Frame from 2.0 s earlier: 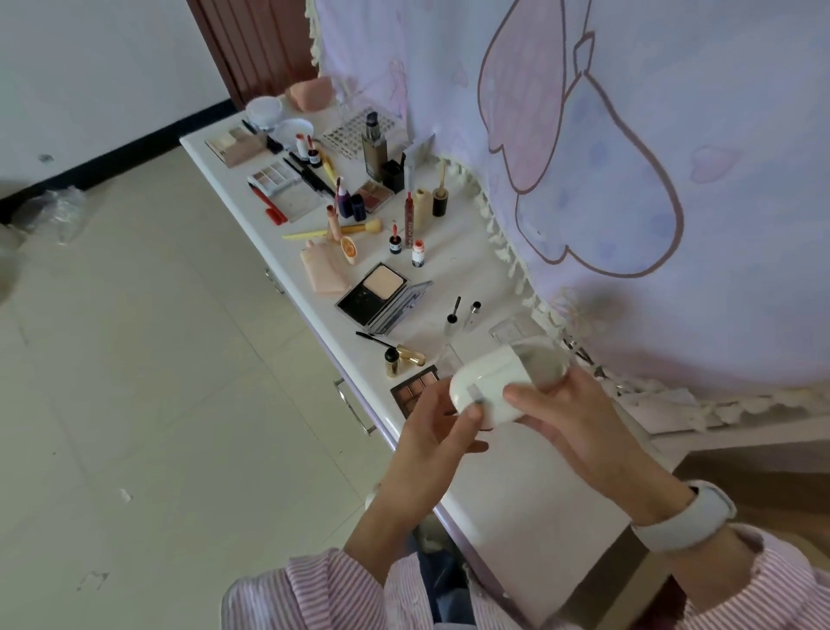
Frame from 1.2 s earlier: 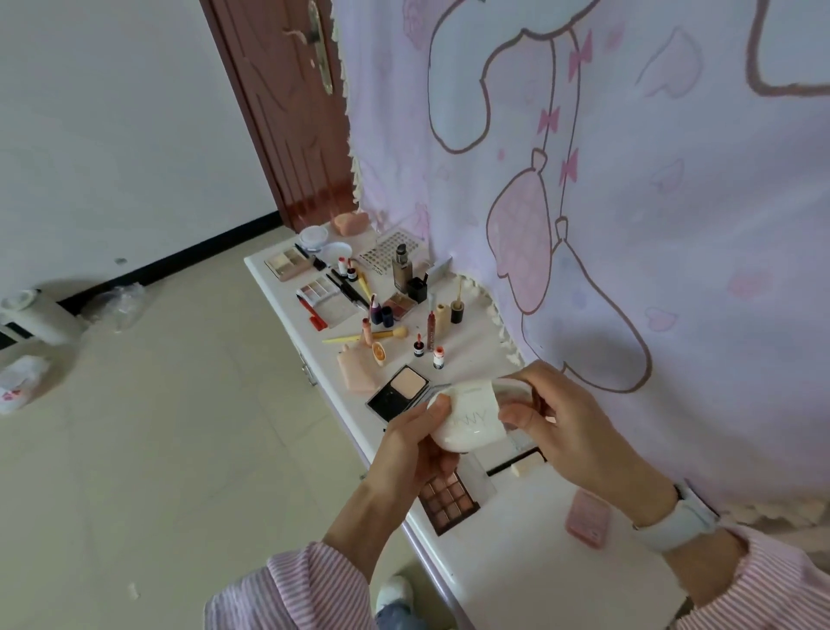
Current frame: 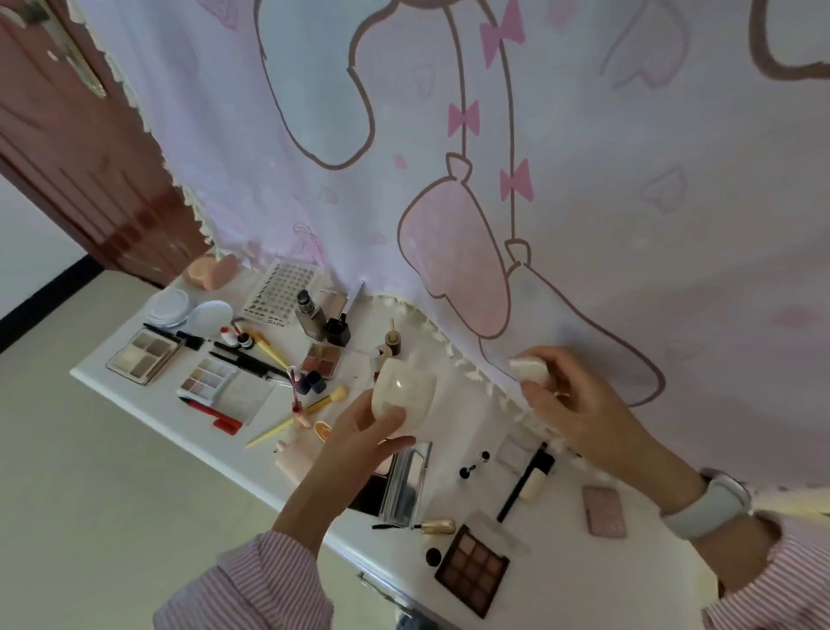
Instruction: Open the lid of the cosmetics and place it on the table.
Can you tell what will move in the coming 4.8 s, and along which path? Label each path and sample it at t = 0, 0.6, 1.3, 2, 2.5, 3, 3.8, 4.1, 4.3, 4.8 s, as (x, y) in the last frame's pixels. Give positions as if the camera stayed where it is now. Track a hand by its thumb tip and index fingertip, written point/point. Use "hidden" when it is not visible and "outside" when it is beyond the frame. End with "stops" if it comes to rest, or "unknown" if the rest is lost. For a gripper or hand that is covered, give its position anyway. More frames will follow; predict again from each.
white oval cosmetic bottle: (403, 394) (456, 366) (448, 375) (446, 382) stops
shiny bottle cap: (532, 373) (528, 422) (531, 439) (469, 411) (465, 424) stops
cream lip gloss tube: (533, 486) (533, 486) (533, 486) (533, 486) (533, 486) (560, 504) (620, 547) (625, 620) (617, 626) outside
black lip gloss applicator cap: (543, 462) hidden hidden hidden hidden hidden (621, 588) outside outside outside
left hand: (407, 409)/(407, 391) (465, 379)/(448, 366) (444, 392)/(435, 379) (426, 412)/(413, 379) (418, 428)/(413, 404) (442, 453)/(436, 426) (587, 566)/(603, 571) outside outside outside
right hand: (517, 382)/(513, 367) (520, 425)/(526, 413) (525, 442)/(531, 430) (470, 416)/(474, 409) (491, 425)/(490, 409) (549, 488)/(522, 461) (622, 558)/(639, 565) outside outside outside

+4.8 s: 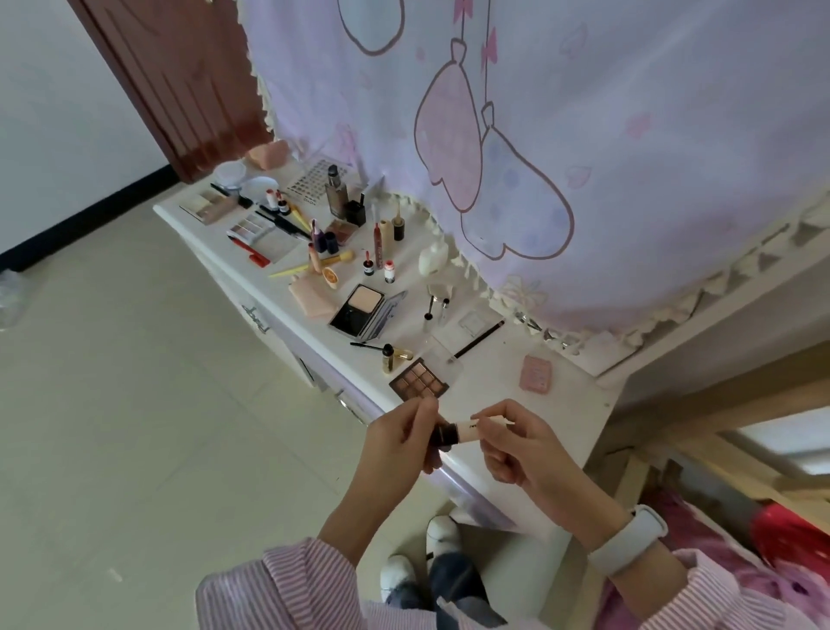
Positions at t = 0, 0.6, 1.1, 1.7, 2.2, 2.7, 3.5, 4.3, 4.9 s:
cream lip gloss tube: (477, 429) (505, 411) (539, 409) (517, 382) (474, 389) stops
black lip gloss applicator cap: (447, 434) (471, 416) (493, 419) (455, 416) (448, 407) stops
pink blush palette: (536, 374) (536, 374) (536, 374) (536, 374) (536, 374) (536, 374) (529, 411) (517, 407) (514, 426)
left hand: (437, 403)/(447, 421) (483, 416)/(471, 381) (488, 414)/(493, 395) (456, 419)/(456, 412) (452, 413)/(449, 404) (455, 415)/(439, 405) (534, 420)/(513, 403) (533, 409)/(497, 395) (490, 434)/(490, 424)
right hand: (475, 419)/(474, 429) (504, 399)/(503, 411) (542, 399)/(539, 403) (512, 381)/(502, 387) (468, 398)/(468, 387) (492, 397)/(485, 378) (545, 402)/(521, 398) (531, 423)/(510, 420) (529, 413)/(519, 415)

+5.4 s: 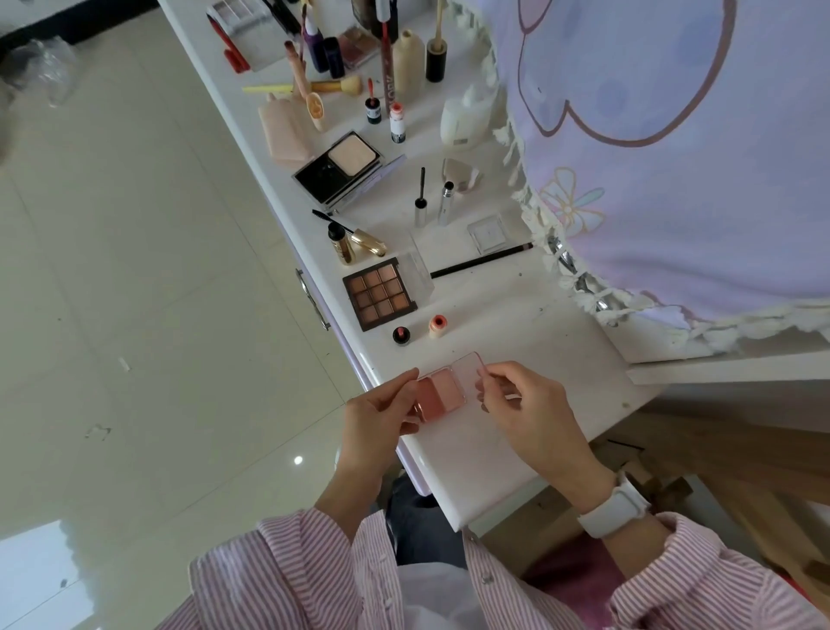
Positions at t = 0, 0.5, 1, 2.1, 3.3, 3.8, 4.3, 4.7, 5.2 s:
black eyeliner pen: (480, 261) (480, 261) (482, 280) (467, 321) (445, 328) (444, 336) (416, 333) (381, 341) (398, 302)
slim black eyeliner cap: (515, 249) (515, 249) (532, 277) (532, 283) (512, 305) (477, 326) (515, 290) (477, 285) (463, 277)
left hand: (413, 385)/(416, 365) (386, 378)/(388, 360) (382, 379)/(361, 342) (430, 350)/(431, 340) (408, 335)/(412, 342) (449, 336)/(454, 344) (428, 338)/(440, 335) (389, 326)/(397, 321) (398, 295)/(404, 290)
right hand: (482, 379)/(474, 374) (502, 321)/(489, 303) (492, 303)/(470, 284) (508, 281)/(506, 290) (487, 291)/(482, 297) (465, 311)/(474, 326) (535, 281)/(529, 280) (494, 293)/(492, 290) (446, 302)/(438, 305)

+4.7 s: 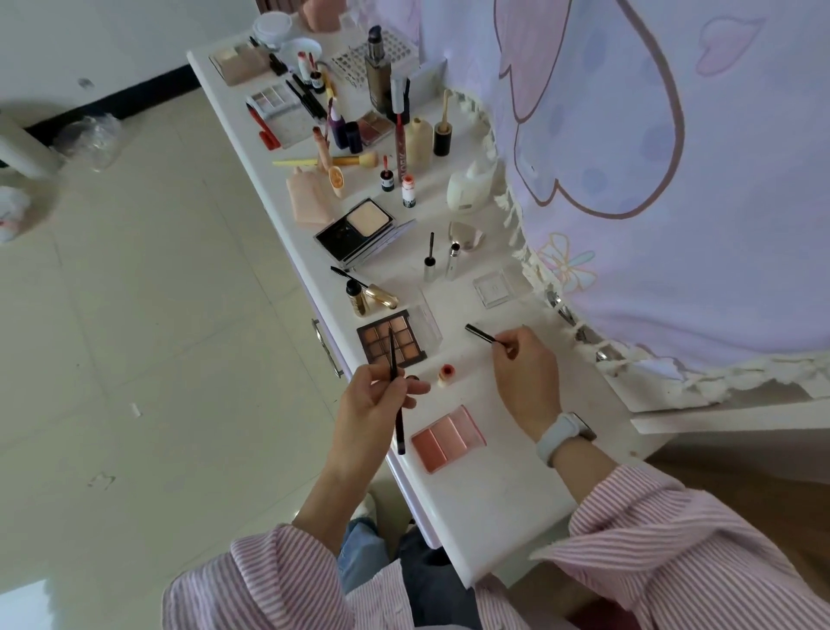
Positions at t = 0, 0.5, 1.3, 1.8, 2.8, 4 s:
black eyeliner pen: (396, 390) (411, 354) (462, 350) stops
small clear square compact: (492, 288) (492, 288) (492, 288) (481, 313) (453, 379) (493, 410)
left hand: (401, 375)/(409, 370) (411, 346)/(416, 342) (383, 398)/(359, 357) (382, 397)/(357, 355) (425, 364)/(452, 372) (403, 428)/(368, 383)
right hand: (500, 344)/(498, 340) (454, 353)/(448, 356) (478, 368)/(486, 363) (479, 289)/(488, 280) (499, 360)/(476, 353) (533, 413)/(539, 406)

